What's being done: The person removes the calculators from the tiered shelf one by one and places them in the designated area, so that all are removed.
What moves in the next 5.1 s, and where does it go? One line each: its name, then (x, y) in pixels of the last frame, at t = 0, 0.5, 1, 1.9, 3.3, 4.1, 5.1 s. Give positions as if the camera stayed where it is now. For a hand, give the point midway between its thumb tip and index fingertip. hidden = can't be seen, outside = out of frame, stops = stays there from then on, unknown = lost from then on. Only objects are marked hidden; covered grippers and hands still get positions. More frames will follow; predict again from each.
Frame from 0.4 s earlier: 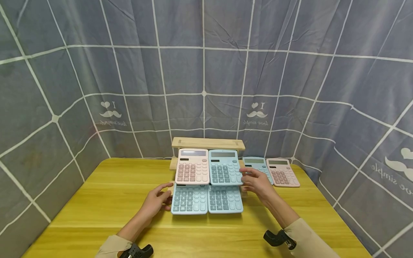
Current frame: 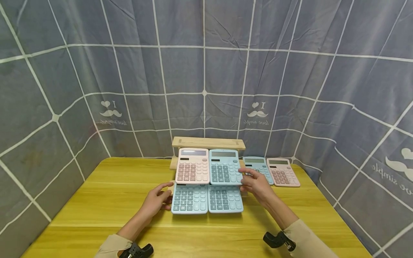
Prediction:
light blue calculator: (226, 167) (226, 167) (226, 167) (229, 167) (252, 173) (269, 176) (287, 186)
right hand: (238, 176) (238, 176) (238, 177) (242, 177) (267, 182) (285, 185) (305, 196)

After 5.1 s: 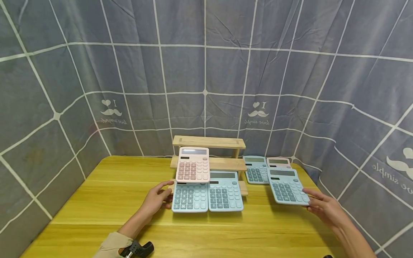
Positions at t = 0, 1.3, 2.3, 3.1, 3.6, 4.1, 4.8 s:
light blue calculator: (287, 186) (296, 195) stops
right hand: (304, 195) (312, 206) (313, 206) (314, 201) (304, 193) (290, 185) (268, 180)

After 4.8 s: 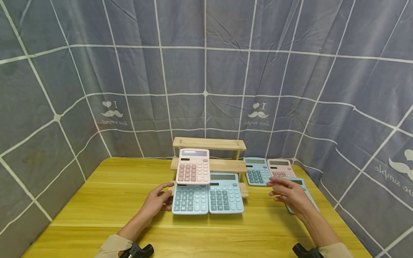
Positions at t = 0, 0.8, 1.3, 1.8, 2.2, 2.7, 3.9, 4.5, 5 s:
right hand: (268, 182) (246, 179) (234, 175) (228, 173) (221, 173) (213, 172) (204, 177) stops

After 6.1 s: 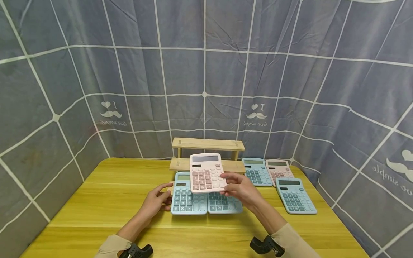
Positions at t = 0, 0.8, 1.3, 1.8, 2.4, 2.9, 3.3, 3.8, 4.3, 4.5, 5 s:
pink calculator: (208, 173) (223, 177) (231, 178) (242, 181) (255, 182) (265, 185) (269, 187) (270, 191) (269, 194) stops
right hand: (220, 183) (237, 186) (246, 187) (256, 190) (270, 193) (279, 196) (282, 197) (283, 200) (280, 203) stops

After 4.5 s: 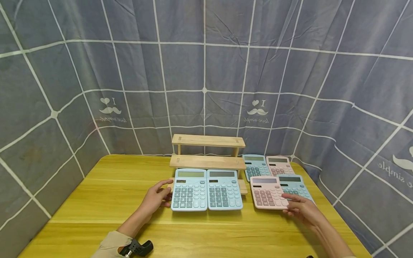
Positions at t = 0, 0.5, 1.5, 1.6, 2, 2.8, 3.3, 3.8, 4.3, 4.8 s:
right hand: (281, 201) (280, 200) (284, 200) (284, 200) (282, 201) (301, 196) (309, 197) (307, 196) (309, 198) (309, 201)

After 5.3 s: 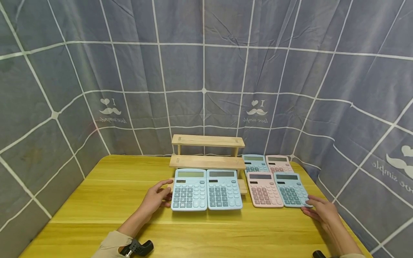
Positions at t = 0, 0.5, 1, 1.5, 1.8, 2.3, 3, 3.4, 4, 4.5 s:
right hand: (307, 199) (304, 195) (288, 191) (276, 189) (269, 191) (255, 189) (245, 191) (240, 192) (235, 196) (235, 196)

